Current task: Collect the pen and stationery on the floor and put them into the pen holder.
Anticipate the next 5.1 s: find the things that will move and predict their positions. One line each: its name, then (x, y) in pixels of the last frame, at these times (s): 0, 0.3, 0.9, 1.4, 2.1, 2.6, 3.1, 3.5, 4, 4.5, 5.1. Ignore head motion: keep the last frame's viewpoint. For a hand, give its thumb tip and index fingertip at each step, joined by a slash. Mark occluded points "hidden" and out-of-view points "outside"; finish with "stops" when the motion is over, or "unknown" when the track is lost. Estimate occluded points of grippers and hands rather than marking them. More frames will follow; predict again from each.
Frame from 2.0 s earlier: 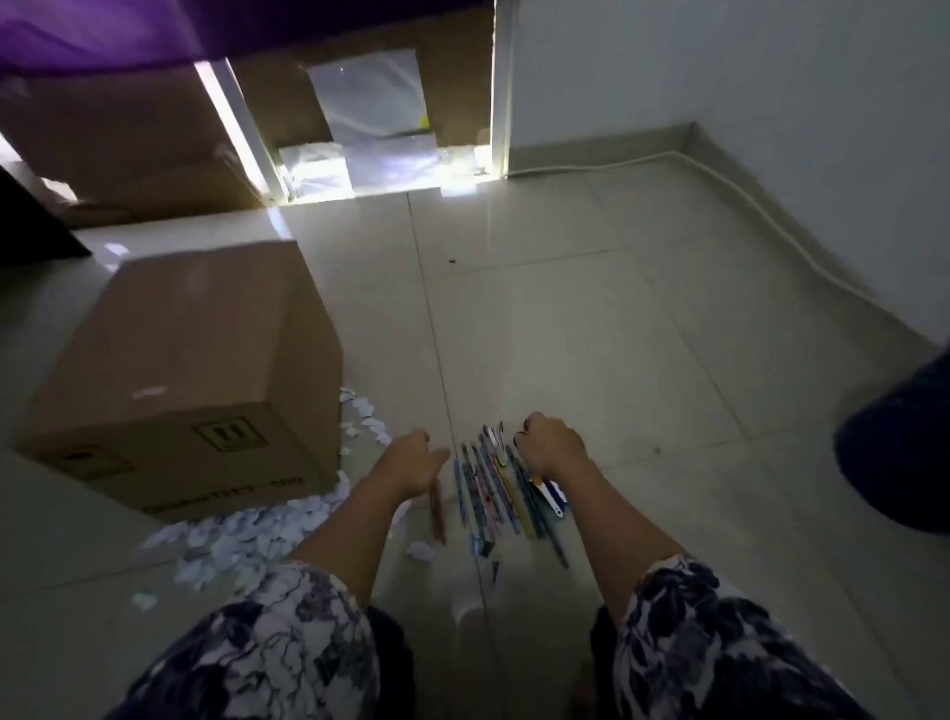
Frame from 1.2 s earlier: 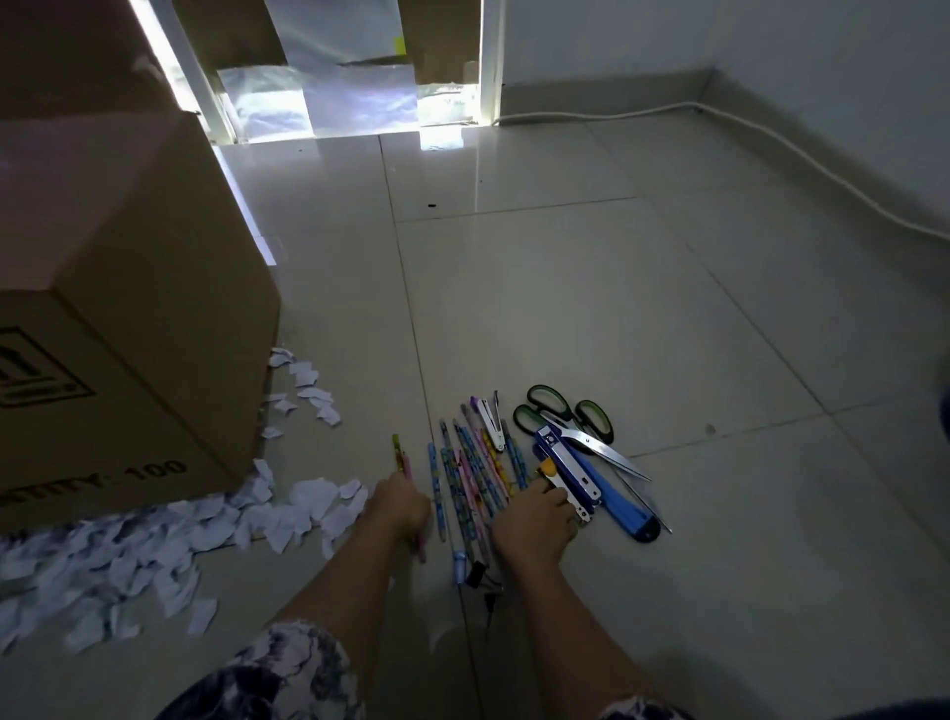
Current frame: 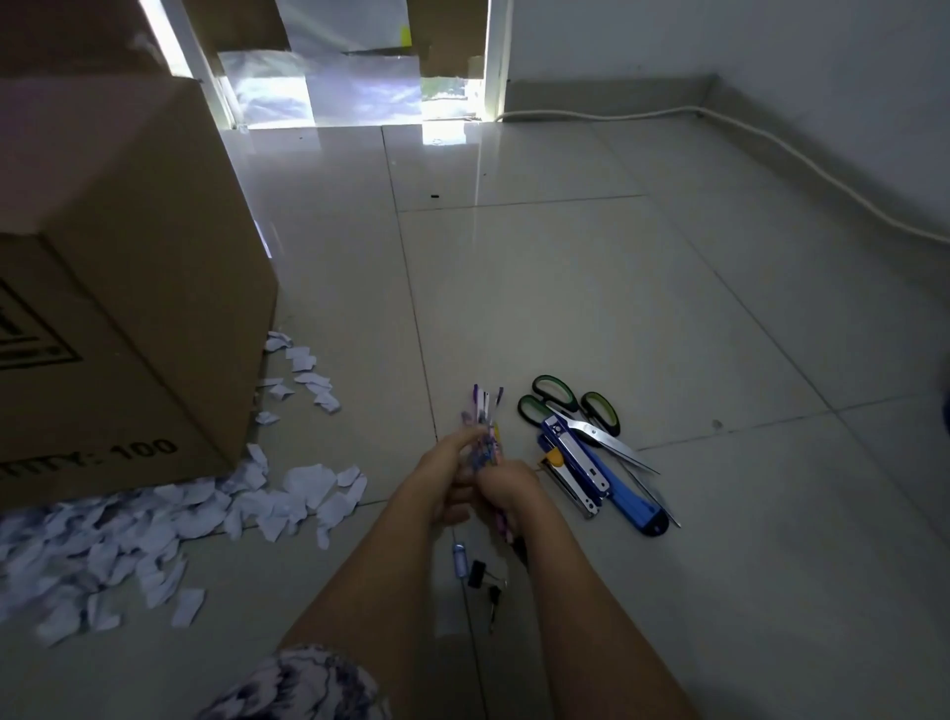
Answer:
bunch of colorful pencils: (484, 472) (451, 452) (478, 431) (472, 437) (420, 544) (428, 540) (435, 563) (444, 557) (440, 556) (579, 265) hidden
black binder clip: (478, 574) (478, 574) (478, 574) (478, 574) (478, 574) (478, 574) (478, 574) (480, 570) (505, 522) (645, 318) hidden
small light-blue sharpener: (460, 560) (460, 560) (460, 560) (460, 560) (460, 560) (460, 560) (460, 560) (461, 566) (467, 532) (587, 291) hidden
small key: (493, 604) (493, 604) (493, 604) (493, 604) (508, 596) (502, 529) hidden hidden hidden hidden hidden
left hand: (489, 434)/(483, 464) (473, 440)/(467, 440) (505, 452)/(500, 420) (508, 447)/(502, 437) (438, 517)/(432, 518) (447, 560)/(434, 555) (460, 562)/(450, 563) (471, 563)/(454, 565) (470, 527)/(457, 527) (611, 270)/(577, 300) unknown
right hand: (475, 482)/(477, 488) (450, 478)/(439, 470) (472, 451)/(471, 429) (468, 460)/(454, 446) (493, 578)/(497, 595) (516, 527)/(506, 517) (496, 527)/(498, 517) (494, 528)/(489, 528) (502, 500)/(503, 515) (613, 268)/(611, 294) unknown

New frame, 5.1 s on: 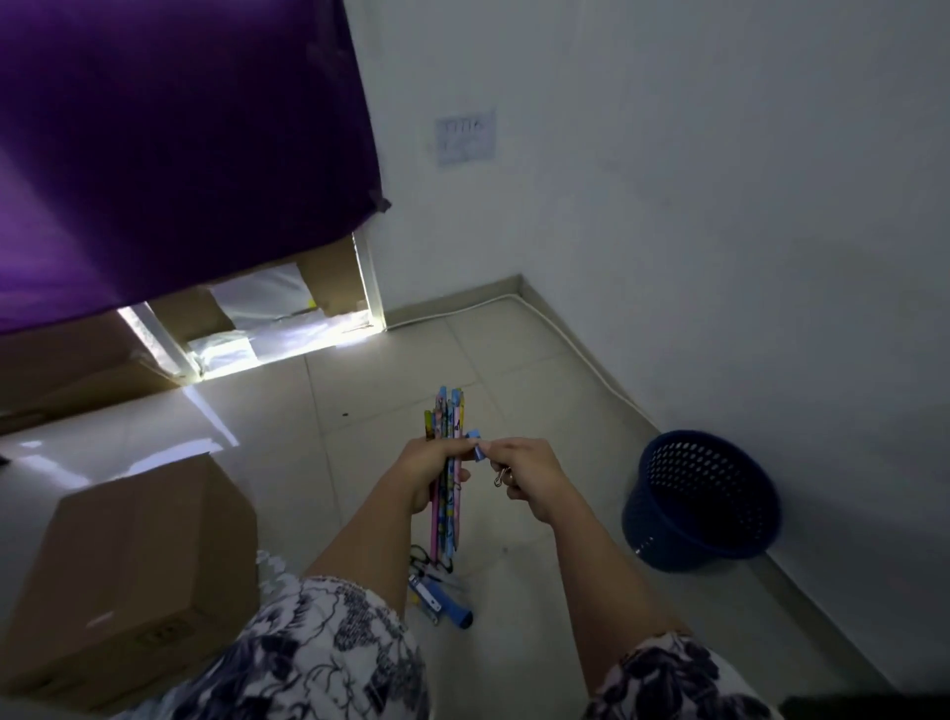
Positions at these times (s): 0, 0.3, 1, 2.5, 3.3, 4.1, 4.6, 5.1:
bunch of colorful pencils: (445, 475) (516, 509) outside outside hidden hidden hidden hidden
black binder clip: (503, 477) (588, 535) outside hidden hidden hidden hidden hidden
small light-blue sharpener: (477, 445) (550, 480) hidden hidden hidden hidden hidden hidden
left hand: (475, 444)/(475, 447) (553, 477)/(548, 474) outside outside (671, 529)/(670, 549) (371, 545)/(371, 554) (405, 565)/(404, 574) (401, 566)/(401, 571)
right hand: (479, 444)/(483, 459) (556, 481)/(558, 501) outside outside (760, 521)/(758, 551) (426, 549)/(421, 556) (447, 581)/(452, 570) (453, 588)/(459, 575)

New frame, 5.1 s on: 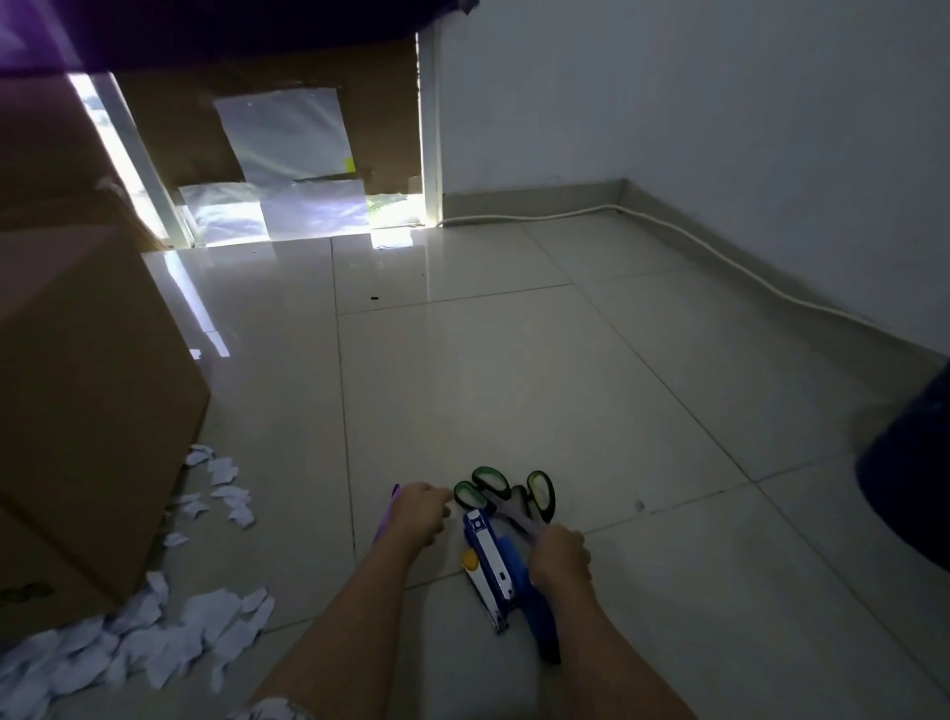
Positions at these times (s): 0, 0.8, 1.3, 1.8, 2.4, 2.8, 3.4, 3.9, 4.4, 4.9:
green-and-black scissors: (511, 506) (426, 450) (409, 473) (401, 501) (367, 504) (355, 497) (383, 498) (428, 389) hidden hidden
blue utility knife: (533, 604) hidden hidden (530, 558) (372, 514) (366, 502) (393, 506) (436, 397) hidden hidden
blue stapler: (490, 555) (490, 555) (490, 555) (490, 555) (479, 548) (472, 543) (462, 558) (571, 425) hidden hidden
small yellow stapler: (484, 589) (484, 589) (484, 589) (484, 589) (470, 575) (461, 565) (454, 583) (531, 447) outside hidden
small purple stapler: (389, 509) (389, 509) (389, 509) (389, 509) (389, 509) (389, 509) (411, 509) (487, 390) hidden hidden
left hand: (449, 490)/(447, 503) (454, 437)/(470, 456) (428, 461)/(437, 471) (431, 506)/(420, 516) (402, 503)/(403, 508) (384, 529)/(361, 536) (392, 537)/(377, 530) (471, 404)/(457, 415) unknown
right hand: (546, 558)/(553, 539) (465, 473)/(458, 498) (449, 527)/(445, 550) (549, 588)/(551, 577) (426, 518)/(417, 527) (454, 556)/(487, 550) (449, 594)/(485, 551) (533, 418)/(544, 420) unknown

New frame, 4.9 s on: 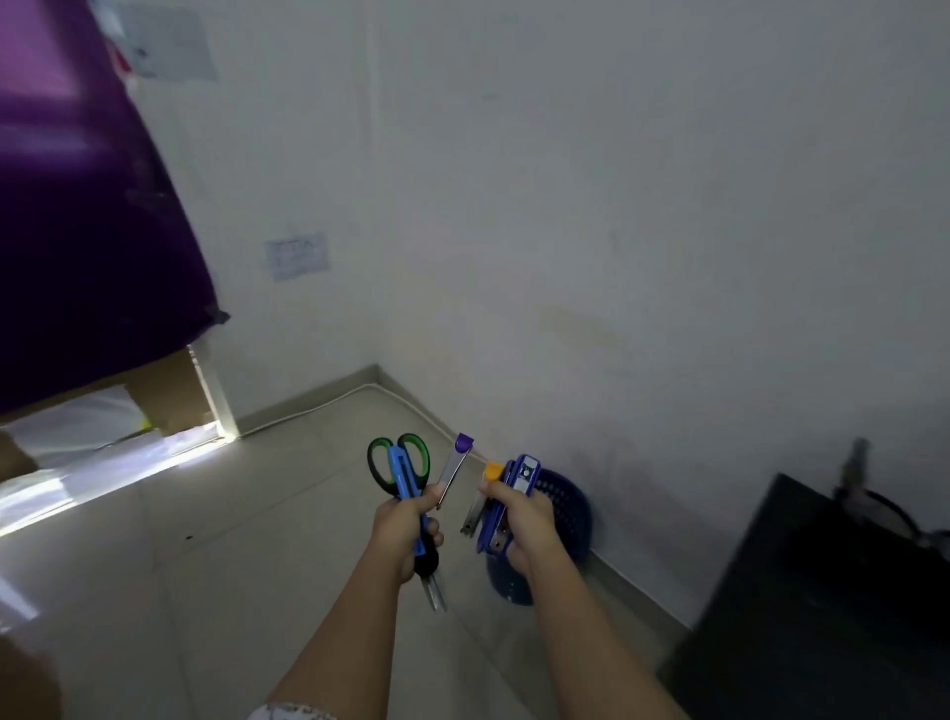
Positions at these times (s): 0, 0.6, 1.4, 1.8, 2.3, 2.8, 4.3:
green-and-black scissors: (404, 487) (704, 468) (811, 481) (805, 486) (806, 483) (824, 472) outside
blue utility knife: (411, 503) (713, 490) (817, 504) (812, 509) (811, 506) (831, 494) outside
blue stapler: (508, 502) (874, 484) outside (948, 498) (946, 495) (936, 516) (936, 516)
small yellow stapler: (482, 496) (813, 479) (898, 506) hidden hidden hidden hidden
small purple stapler: (453, 468) (750, 460) (847, 476) (840, 480) (843, 479) (907, 471) (920, 506)
left hand: (446, 492)/(438, 496) (733, 486)/(727, 487) (834, 500)/(825, 496) (830, 505)/(819, 501) (832, 503)/(821, 499) (851, 487)/(836, 489) outside
right hand: (476, 493)/(485, 485) (809, 469)/(822, 458) (891, 515)/(918, 505) (906, 467)/(923, 474) (902, 468)/(929, 473) (906, 453)/(913, 442) outside

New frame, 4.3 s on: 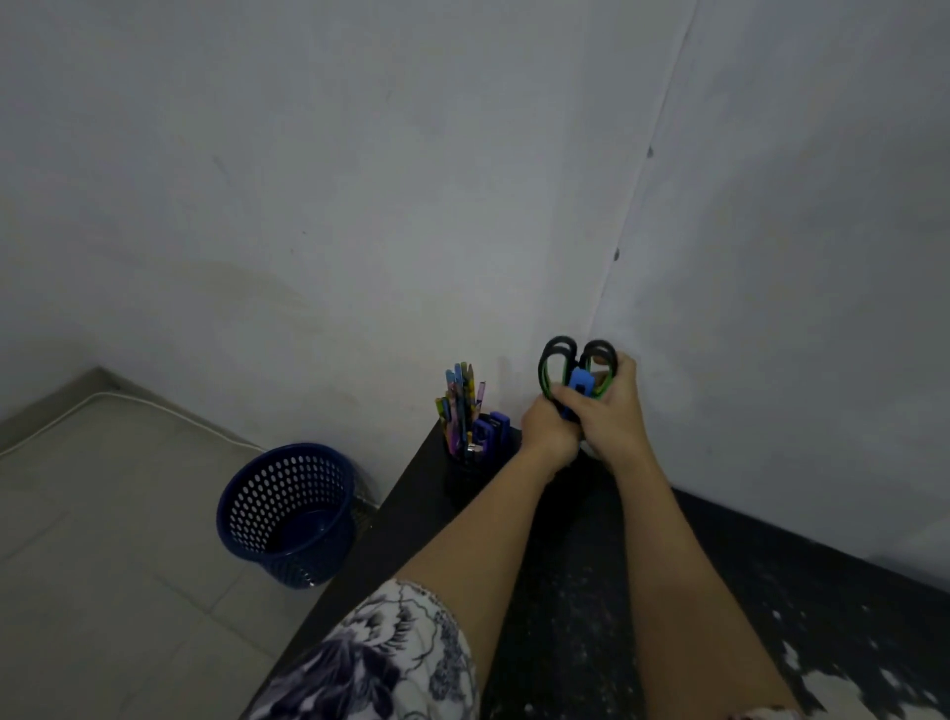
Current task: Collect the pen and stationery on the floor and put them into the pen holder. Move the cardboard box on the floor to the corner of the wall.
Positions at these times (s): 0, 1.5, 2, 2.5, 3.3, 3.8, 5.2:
green-and-black scissors: (577, 377) (549, 415) hidden hidden hidden hidden hidden
blue utility knife: (582, 387) (566, 479) hidden hidden hidden hidden hidden
left hand: (576, 425)/(576, 407) (338, 461)/(313, 456) outside unknown
right hand: (551, 387)/(586, 358) (469, 437)/(511, 405) outside unknown

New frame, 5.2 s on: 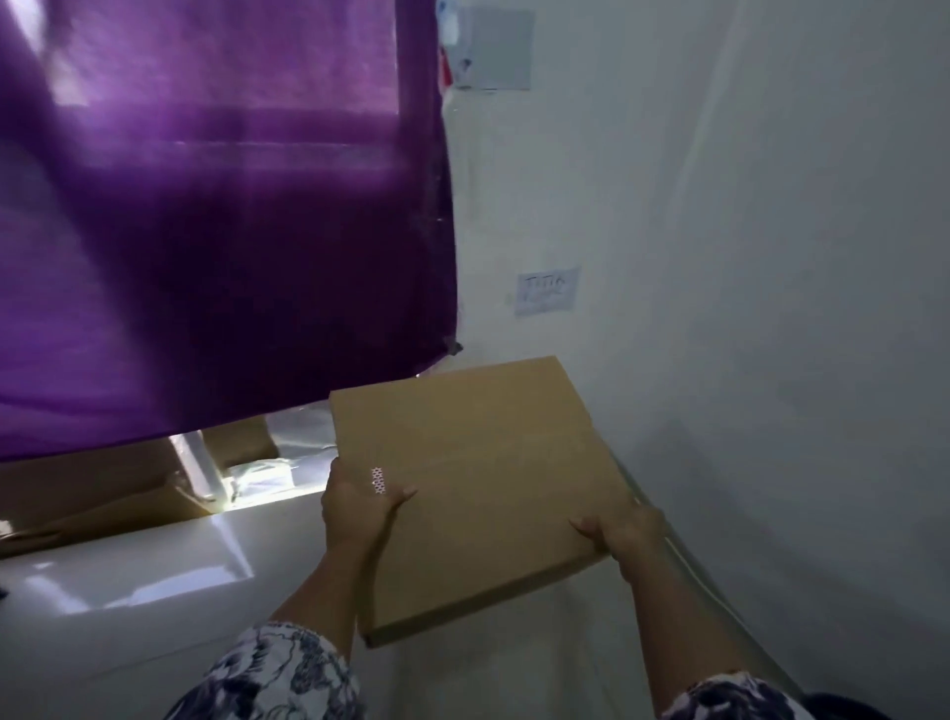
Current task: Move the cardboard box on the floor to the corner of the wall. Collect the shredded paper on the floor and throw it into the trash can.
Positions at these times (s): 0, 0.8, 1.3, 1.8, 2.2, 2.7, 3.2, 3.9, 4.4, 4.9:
cardboard box: (475, 490) (557, 376) (558, 407) (538, 453) stops
left hand: (417, 486)/(364, 459) (526, 360)/(491, 346) (539, 397)/(510, 383) (521, 441)/(494, 429) (513, 426)/(489, 426) (525, 430)/(500, 428) (508, 397)/(479, 395) (469, 417)/(436, 412) (351, 591)/(305, 578) outside
right hand: (556, 520)/(611, 514) (621, 393)/(655, 397) (609, 417)/(637, 424) (576, 442)/(596, 442) (577, 435)/(600, 436) (579, 439)/(602, 433) (579, 382)/(599, 371) (568, 387)/(586, 384) (492, 534)/(513, 505) outside

